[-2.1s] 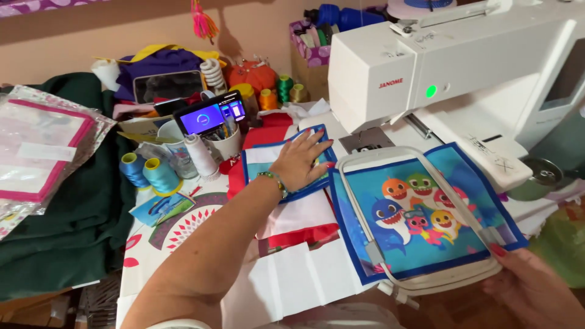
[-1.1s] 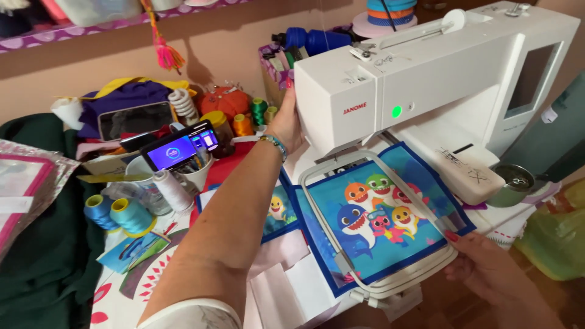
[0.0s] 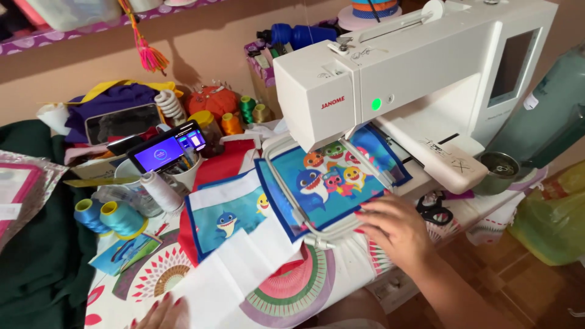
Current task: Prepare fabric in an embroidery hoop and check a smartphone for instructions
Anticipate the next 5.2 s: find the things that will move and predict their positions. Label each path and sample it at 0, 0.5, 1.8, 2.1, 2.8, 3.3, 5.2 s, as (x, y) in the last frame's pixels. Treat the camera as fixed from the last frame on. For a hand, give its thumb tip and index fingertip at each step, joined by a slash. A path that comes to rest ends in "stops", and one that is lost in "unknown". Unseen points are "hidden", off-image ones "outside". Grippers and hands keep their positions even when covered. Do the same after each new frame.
embroidery hoop with Baby Shark fabric: (334, 178) (333, 168) (326, 163) stops
long white stabilizer strip: (224, 274) (205, 278) (225, 213) (211, 265) (215, 267) (210, 213) (207, 247)
left hand: (189, 324)/(185, 298) outside (139, 235)/(147, 237) (116, 288)/(103, 275) outside (130, 271)/(176, 235) outside
right hand: (360, 228)/(360, 217) (358, 203)/(355, 195) (327, 242)/(326, 224) outside/(158, 320) outside/(136, 312) (222, 243)/(217, 197) outside

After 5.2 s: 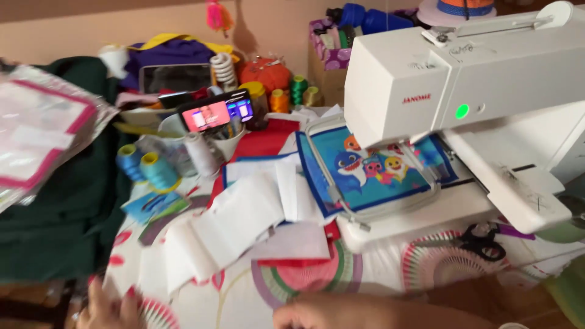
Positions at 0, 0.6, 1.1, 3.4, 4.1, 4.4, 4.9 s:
embroidery hoop with Baby Shark fabric: (373, 167) (373, 167) (373, 167) (373, 167) (368, 172) (361, 171) (366, 169)
left hand: (133, 293)/(125, 298) (97, 294)/(98, 311) (87, 300)/(85, 324) (222, 119)/(223, 86) (364, 230)/(342, 188) (354, 214)/(321, 177) (364, 224)/(325, 172)
right hand: outside (390, 277)/(391, 277) (410, 287)/(417, 288) (457, 245)/(454, 253) (477, 167)/(452, 145) (439, 144)/(431, 135) (421, 141)/(406, 141)

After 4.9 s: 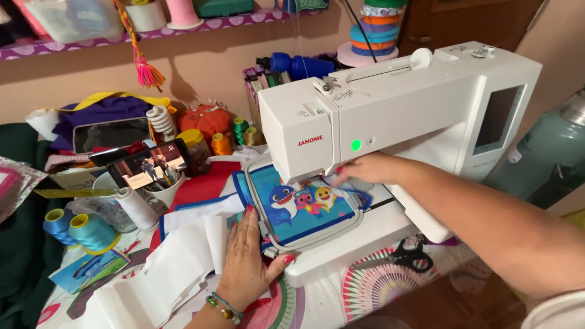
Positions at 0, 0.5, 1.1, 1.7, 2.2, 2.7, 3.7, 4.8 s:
left hand: (292, 256)/(254, 211) (292, 250)/(259, 206) (292, 250)/(259, 205) (289, 252)/(256, 206) (279, 254)/(252, 208) (292, 264)/(259, 215) (286, 243)/(255, 207) outside
right hand: (342, 170)/(332, 171) (365, 184)/(354, 154) (345, 166)/(348, 137) (366, 172)/(361, 144) (367, 173)/(357, 146) (379, 181)/(362, 156) (365, 180)/(354, 172) (348, 318)/(358, 320)

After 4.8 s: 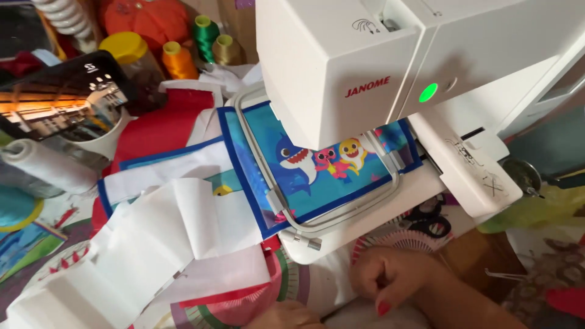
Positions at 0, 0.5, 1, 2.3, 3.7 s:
right hand: (378, 316)/(382, 306) (377, 286)/(386, 291) (371, 296)/(385, 291) (364, 309)/(386, 305) (371, 308)/(390, 301)

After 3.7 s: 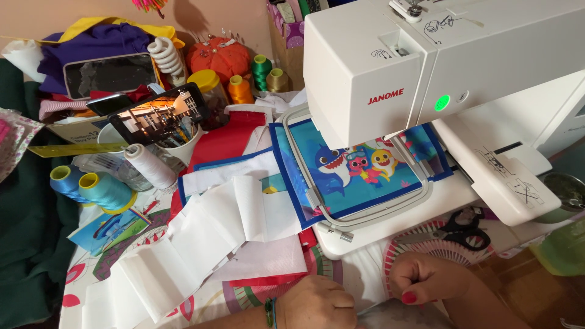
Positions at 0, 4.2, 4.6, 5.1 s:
left hand: (362, 321)/(342, 319) (216, 326)/outside (118, 269)/(81, 237) (150, 120)/(135, 103)
right hand: (401, 298)/(420, 297) (333, 322)/(334, 322) outside outside/(234, 326)

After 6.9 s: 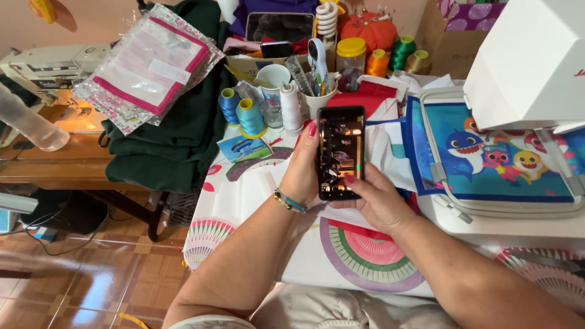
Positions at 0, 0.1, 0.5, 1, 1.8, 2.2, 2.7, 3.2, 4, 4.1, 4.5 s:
black smartphone: (341, 153) (338, 152) (337, 153) (339, 154) (328, 151) (320, 146) (317, 143) (318, 142) (322, 140) (322, 141) (328, 146)
left hand: (323, 122)/(338, 108) (318, 124)/(333, 109) (313, 124)/(327, 108) (315, 125)/(327, 110) (308, 123)/(320, 120) (298, 128)/(304, 135) (293, 125)/(301, 131) (294, 126)/(303, 130) (294, 121)/(306, 118) (295, 121)/(307, 117) (301, 125)/(314, 122)
right hand: (348, 177)/(342, 162) (338, 192)/(340, 166) (334, 205)/(338, 164) (336, 205)/(339, 164) (353, 171)/(343, 146) (288, 242)/(311, 219) (294, 253)/(318, 255) (301, 242)/(317, 246) (350, 175)/(362, 159) (357, 168)/(361, 155) (340, 177)/(339, 168)

